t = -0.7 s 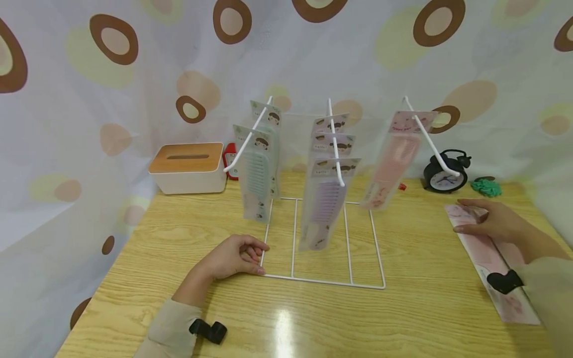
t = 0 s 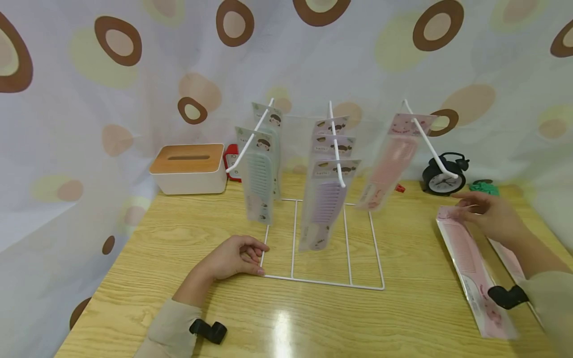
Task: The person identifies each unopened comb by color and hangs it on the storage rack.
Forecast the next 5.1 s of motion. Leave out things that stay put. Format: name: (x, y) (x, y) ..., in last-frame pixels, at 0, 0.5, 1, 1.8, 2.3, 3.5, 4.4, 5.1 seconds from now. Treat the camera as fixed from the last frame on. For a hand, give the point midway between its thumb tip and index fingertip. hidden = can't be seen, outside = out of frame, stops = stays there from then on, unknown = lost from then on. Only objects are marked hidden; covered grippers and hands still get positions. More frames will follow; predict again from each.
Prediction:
pink comb in clear packaging: (473, 270) (459, 265) (459, 245) (418, 215) (402, 186) (401, 181) stops
right hand: (449, 204) (472, 193) (493, 186) (451, 160) (439, 139) (470, 174) (481, 214) (482, 211)

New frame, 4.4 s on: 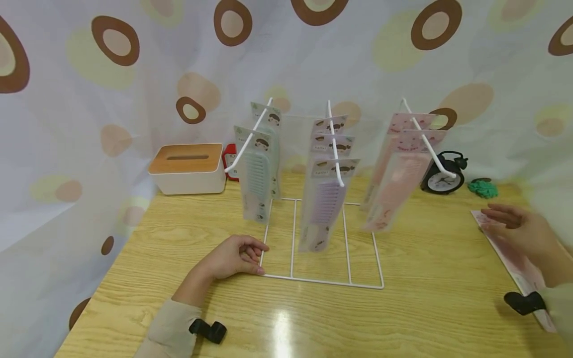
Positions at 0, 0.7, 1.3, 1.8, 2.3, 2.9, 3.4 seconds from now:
pink comb in clear packaging: (516, 267) (511, 268) (509, 268) (449, 252) (428, 237) (401, 217) hidden
right hand: (479, 212) (481, 210) (488, 200) (492, 188) unknown

